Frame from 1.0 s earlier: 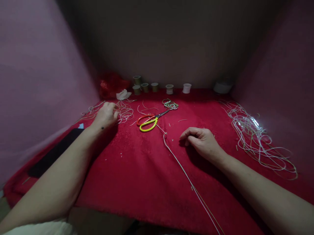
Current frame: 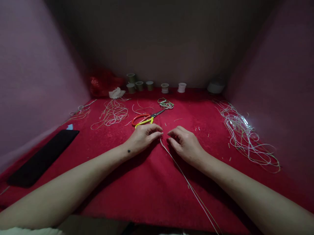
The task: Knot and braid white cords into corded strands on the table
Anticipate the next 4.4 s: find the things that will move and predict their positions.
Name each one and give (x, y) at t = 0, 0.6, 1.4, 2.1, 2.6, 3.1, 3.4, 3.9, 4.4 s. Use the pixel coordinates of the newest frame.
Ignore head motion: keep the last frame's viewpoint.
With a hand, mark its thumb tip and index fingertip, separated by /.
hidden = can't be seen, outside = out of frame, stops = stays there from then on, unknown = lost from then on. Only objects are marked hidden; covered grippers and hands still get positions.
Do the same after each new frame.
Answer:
scissors with red and yellow handles: (147, 118) (147, 118) (150, 119) (121, 101) (109, 137) (113, 144) (116, 148) stops
knotted white double cord: (169, 153) (170, 155) (169, 153) (180, 135) (177, 134) (164, 138) (161, 138) (164, 135) (162, 135)
left hand: (161, 134)/(163, 134) (161, 135)/(163, 136) (146, 123)/(146, 121) (123, 108)/(126, 102) (102, 141)/(111, 136) unknown
right hand: (170, 139)/(168, 138) (176, 140)/(172, 141) (174, 153)/(172, 156) (207, 117)/(203, 116) (215, 114)/(211, 112) (169, 138)/(168, 138) (166, 136)/(166, 138) (167, 134)/(164, 135) (166, 136)/(162, 137)

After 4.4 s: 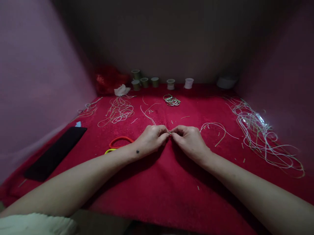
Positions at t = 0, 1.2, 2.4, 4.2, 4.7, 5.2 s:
knotted white double cord: (170, 133) (171, 133) (170, 136) (195, 153) stops
long single off-white cord: hidden hidden hidden hidden outside (223, 201)
loose bunch of white and tan cords: (118, 111) (118, 111) (122, 108) (116, 125) stops
left hand: (169, 134)/(169, 139) (170, 136)/(171, 139) (131, 114)/(130, 113) unknown
right hand: (174, 134)/(169, 135) (174, 135)/(168, 135) (180, 133)/(175, 132) unknown

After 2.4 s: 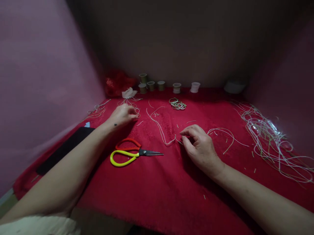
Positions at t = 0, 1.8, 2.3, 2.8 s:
knotted white double cord: (176, 140) (201, 159) stops
long single off-white cord: hidden hidden outside (234, 213)
loose bunch of white and tan cords: (129, 110) (124, 127) stops

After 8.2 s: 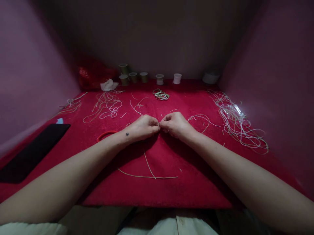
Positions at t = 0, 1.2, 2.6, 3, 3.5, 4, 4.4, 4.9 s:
knotted white double cord: (159, 125) (159, 123) (163, 120) (164, 121) (165, 124) (166, 123) (167, 126) (166, 127)
left hand: (160, 129)/(157, 134) (159, 123)/(153, 125) (163, 122)/(159, 125) (163, 125)/(160, 127) (167, 125)/(163, 129) (166, 128)/(166, 125) (169, 127)/(165, 131) (164, 127)/(163, 129)
right hand: (163, 127)/(163, 129) (160, 123)/(164, 128) (164, 119)/(169, 122) (168, 122)/(168, 121) (168, 125)/(166, 118) (170, 125)/(168, 116) (168, 127)/(166, 117) (168, 128)/(164, 119)

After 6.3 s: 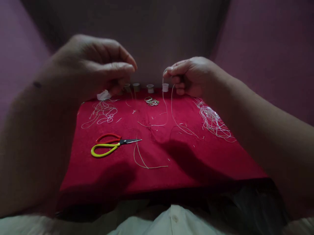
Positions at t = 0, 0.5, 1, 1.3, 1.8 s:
knotted white double cord: (164, 88) (151, 88) (159, 103) (157, 106) (157, 78)
long single off-white cord: (143, 162) (147, 62) (139, 73) (147, 71) (149, 43)
right hand: (168, 71)/(168, 75) (155, 76)/(150, 79) (160, 80)/(158, 84) (160, 82)/(158, 85) (161, 57)/(157, 58)

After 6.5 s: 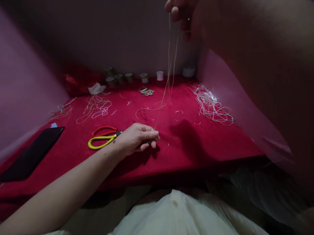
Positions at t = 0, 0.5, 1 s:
long single off-white cord: (163, 100) (166, 102) (169, 111)
left hand: (159, 134)/(158, 140) (162, 141)/(155, 151) (163, 143)/(157, 148)

